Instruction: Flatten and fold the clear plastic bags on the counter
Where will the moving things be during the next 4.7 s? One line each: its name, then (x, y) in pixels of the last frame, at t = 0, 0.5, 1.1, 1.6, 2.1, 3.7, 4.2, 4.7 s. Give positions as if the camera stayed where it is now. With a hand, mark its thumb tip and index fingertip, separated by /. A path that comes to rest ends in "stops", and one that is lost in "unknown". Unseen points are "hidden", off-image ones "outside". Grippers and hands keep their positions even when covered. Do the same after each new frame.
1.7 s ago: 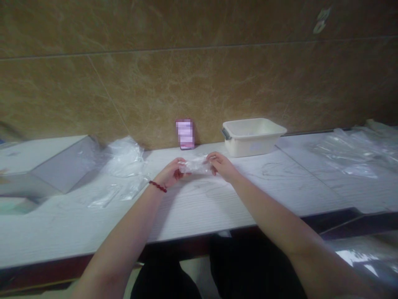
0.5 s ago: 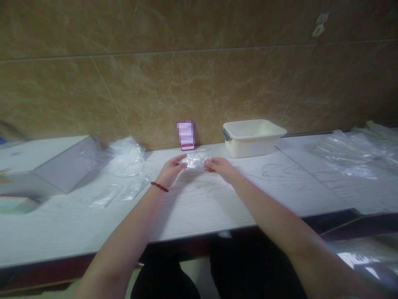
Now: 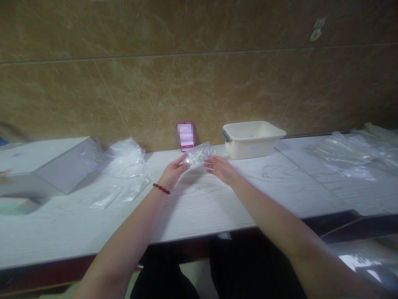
clear plastic bag: (198, 154) (199, 155) (204, 157) (199, 171) (199, 172) (256, 135) hidden hidden
left hand: (189, 165)/(187, 154) (192, 166)/(189, 154) (196, 170)/(193, 156) (195, 172)/(198, 165) (196, 179)/(195, 159) (194, 171)/(192, 157) (195, 172)/(196, 161) (193, 174)/(198, 169)
right hand: (211, 158)/(209, 158) (211, 159)/(211, 160) (209, 160)/(210, 159) (202, 170)/(202, 169) (202, 171)/(202, 170) (262, 134)/(261, 131) unknown

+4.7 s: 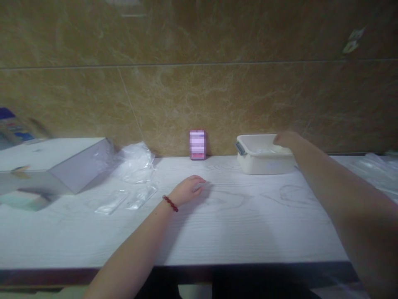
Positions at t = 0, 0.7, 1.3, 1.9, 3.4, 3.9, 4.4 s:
clear plastic bag: (141, 198) hidden hidden (196, 191) (209, 193) (210, 181) (209, 181)
left hand: (204, 189)/(208, 183) (169, 184)/(169, 180) unknown

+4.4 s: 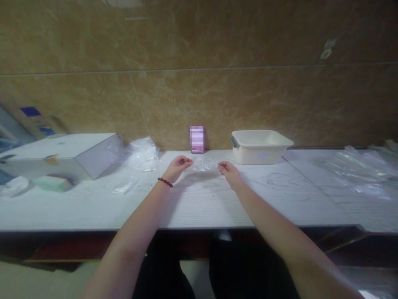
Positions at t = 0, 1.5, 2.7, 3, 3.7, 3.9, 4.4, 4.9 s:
clear plastic bag: (205, 165) (204, 186) (220, 180) (211, 183) (200, 168) (199, 163) (198, 137) (206, 174)
left hand: (192, 164)/(188, 162) (190, 192)/(192, 185) (215, 187)/(205, 164) (189, 163)/(189, 162) (181, 142)/(181, 143) (183, 138)/(184, 137) (182, 132)/(181, 131) (189, 193)/(191, 195)
right hand: (220, 167)/(218, 166) (225, 178)/(214, 168) (214, 155)/(216, 160) (218, 154)/(219, 154) (211, 144)/(209, 145) (210, 139)/(209, 141) (213, 131)/(211, 130) (217, 190)/(214, 190)

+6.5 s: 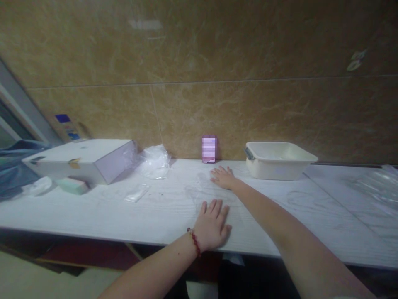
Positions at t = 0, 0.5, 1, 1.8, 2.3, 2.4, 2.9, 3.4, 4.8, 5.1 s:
left hand: (230, 226)/(228, 207) (215, 207)/(216, 196) (220, 219)/(214, 197) (212, 192)/(213, 182) (189, 178)/(183, 175) (190, 184)/(182, 182) (198, 182)/(199, 181) (203, 193)/(198, 180) (195, 212)/(195, 209) (200, 197)/(200, 192)
right hand: (211, 179)/(211, 172) (224, 172)/(222, 167) (220, 191)/(219, 179) (216, 208)/(219, 192) (218, 203)/(221, 190) (219, 200)/(221, 190) (206, 191)/(203, 178) (207, 189)/(203, 188) (214, 193)/(212, 194) (216, 194)/(212, 195)

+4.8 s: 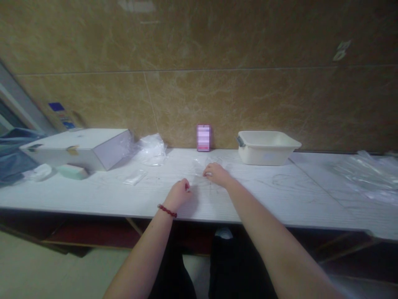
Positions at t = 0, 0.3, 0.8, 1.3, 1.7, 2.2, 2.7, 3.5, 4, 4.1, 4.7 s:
clear plastic bag: (204, 178) (203, 177) (204, 177) (204, 178) (206, 178) (208, 178) (214, 176) (216, 177) stops
left hand: (188, 191)/(188, 189) (193, 179)/(194, 175) (198, 185)/(198, 175) (197, 182)/(196, 171) (197, 182)/(196, 171) (197, 184)/(196, 169) (207, 168)/(207, 165) (212, 170)/(213, 166) (211, 168)/(211, 164) (212, 168)/(211, 164) (213, 176)/(216, 173)
right hand: (206, 176)/(204, 177) (208, 177)/(204, 178) (213, 176)/(209, 177) (217, 174)/(210, 175) (221, 174)/(213, 175) (232, 168)/(235, 167) (228, 166)/(227, 164) (228, 167)/(224, 166) (225, 173)/(223, 171) (225, 174)/(223, 171) (223, 176)/(221, 171)

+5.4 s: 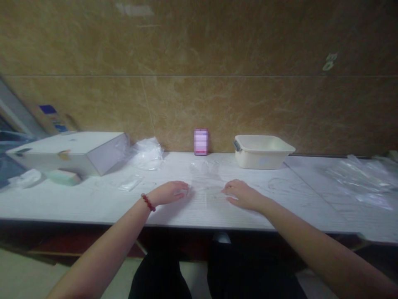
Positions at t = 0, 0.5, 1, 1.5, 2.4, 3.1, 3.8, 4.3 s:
clear plastic bag: (206, 184) (204, 183) (207, 177) (204, 174) (202, 188) (207, 179) (208, 183) (206, 183)
left hand: (185, 194)/(190, 189) (195, 215)/(199, 187) (198, 184)/(202, 183) (193, 184)/(197, 175) (190, 195)/(196, 193) (194, 178)/(194, 181) (193, 177)/(192, 170) (194, 175)/(194, 168)
right hand: (226, 197)/(221, 193) (220, 188)/(218, 189) (222, 194)/(218, 176) (219, 181)/(212, 178) (219, 200)/(211, 197) (218, 176)/(221, 176) (217, 173)/(217, 170) (218, 173)/(216, 168)

